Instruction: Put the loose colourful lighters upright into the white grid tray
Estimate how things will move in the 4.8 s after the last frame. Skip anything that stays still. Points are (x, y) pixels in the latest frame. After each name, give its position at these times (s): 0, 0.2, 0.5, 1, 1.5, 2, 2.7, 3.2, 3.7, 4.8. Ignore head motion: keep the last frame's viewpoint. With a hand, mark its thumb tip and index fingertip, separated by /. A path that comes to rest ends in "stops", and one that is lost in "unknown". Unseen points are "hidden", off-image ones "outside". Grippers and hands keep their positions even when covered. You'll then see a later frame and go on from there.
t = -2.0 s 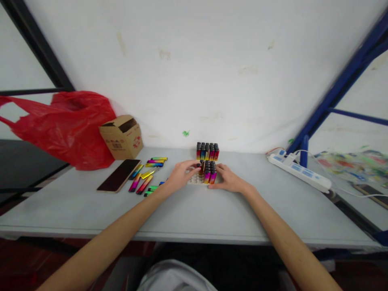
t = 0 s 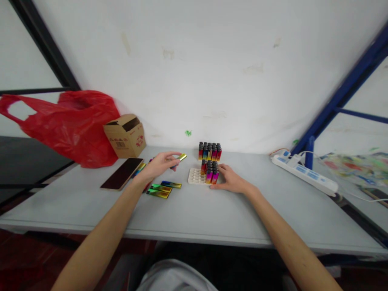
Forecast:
blue and gold lighter: (178, 161) (184, 164) (187, 163) (184, 161) (187, 164) (184, 166) (187, 171) (193, 167) (202, 168) (204, 167)
left hand: (182, 162)/(183, 160) (188, 162)/(189, 165) (191, 163)/(194, 163) (189, 159)/(190, 164) (193, 164)/(192, 166) (187, 157)/(189, 166) (192, 164)/(192, 172) (200, 170)/(195, 168) (205, 172)/(205, 168) (186, 172)/(184, 172)

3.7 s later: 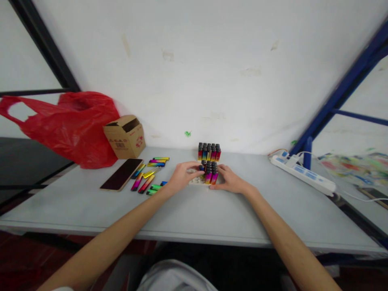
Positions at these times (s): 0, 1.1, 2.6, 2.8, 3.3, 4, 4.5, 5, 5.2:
blue and gold lighter: (164, 184) (164, 184) (176, 175) (180, 170) (191, 166) (189, 162) (194, 161) hidden hidden
left hand: (204, 173)/(204, 169) (185, 173)/(183, 173) (183, 176)/(179, 174) (186, 170)/(185, 166) (199, 163)/(197, 164) (196, 159)/(199, 157) (196, 167)/(201, 154) (187, 172)/(202, 160) (185, 171)/(201, 160)
right hand: (210, 189)/(209, 169) (210, 189)/(209, 170) (216, 172)/(216, 152) (216, 172)/(215, 153) (215, 176)/(213, 156) unknown

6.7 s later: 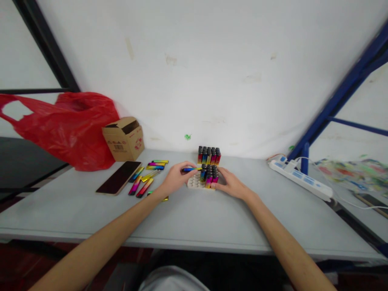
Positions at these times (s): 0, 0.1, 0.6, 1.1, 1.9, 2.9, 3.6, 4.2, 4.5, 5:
blue and gold lighter: (191, 170) (190, 167) (190, 164) (188, 169) (189, 170) (203, 175) stops
silver and gold lighter: (150, 176) (150, 176) (150, 176) (150, 176) (150, 176) (150, 176) (150, 176) (150, 176) (159, 173) (172, 168)
left hand: (198, 171)/(196, 170) (198, 169)/(194, 170) (198, 167)/(195, 169) (189, 160)/(193, 171) (191, 162)/(192, 168) (205, 177)/(208, 173) (204, 180)/(206, 167) (160, 166)/(159, 165) (161, 172)/(156, 171) (176, 162)/(177, 161)
right hand: (211, 186)/(210, 166) (211, 187)/(210, 166) (211, 187)/(210, 167) (211, 186)/(210, 167) (211, 188)/(211, 167) (210, 193)/(209, 171) stops

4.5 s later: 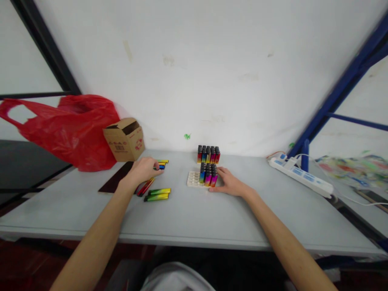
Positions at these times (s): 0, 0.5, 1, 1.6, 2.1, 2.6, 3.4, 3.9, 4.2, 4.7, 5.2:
silver and gold lighter: (158, 172) (171, 167) (187, 175) (188, 176) (188, 174) (196, 176) (202, 178) stops
green and gold lighter: (161, 161) (161, 161) (161, 161) (161, 161) (161, 161) (161, 161) (161, 161) (161, 161) (164, 160) (177, 169) (181, 172)
blue and gold lighter: (161, 167) (161, 167) (161, 167) (161, 167) (161, 167) (161, 167) (161, 167) (161, 167) (161, 167) (166, 177) (170, 187)
left hand: (162, 171)/(157, 171) (176, 161)/(176, 160) (192, 168)/(192, 174) (196, 171)/(192, 176) (197, 170)/(192, 171) (199, 174)/(201, 174) (203, 178)/(205, 174) (186, 167)/(189, 163) (163, 168)/(165, 159) (171, 173)/(178, 169) (181, 175)/(180, 171)

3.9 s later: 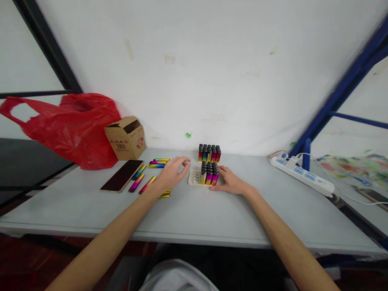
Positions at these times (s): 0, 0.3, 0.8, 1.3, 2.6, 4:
magenta and gold lighter: hidden hidden (174, 170) (178, 176) (190, 172) (186, 173)
green and gold lighter: (161, 159) (165, 159) (178, 167) (182, 171) hidden hidden
blue and gold lighter: (156, 166) (162, 165) (166, 174) (172, 185) stops
left hand: (187, 166)/(189, 162) (164, 166)/(166, 157) (172, 172)/(179, 168) (182, 174)/(181, 169) (187, 172)/(195, 170) (189, 167)/(190, 175)

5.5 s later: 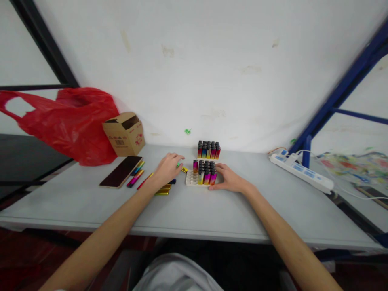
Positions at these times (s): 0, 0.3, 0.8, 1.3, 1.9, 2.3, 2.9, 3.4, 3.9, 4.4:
green and gold lighter: (184, 170) (184, 170) (181, 167) (175, 163) (179, 163) (179, 165) (191, 166) (196, 169) stops
left hand: (184, 164)/(186, 160) (175, 168)/(174, 163) (178, 166)/(180, 160) (174, 165)/(177, 159) (181, 154)/(184, 164) (181, 159)/(180, 166) (193, 166)/(192, 164) (196, 170)/(198, 166) (174, 159)/(173, 156) (157, 183)/(159, 172)

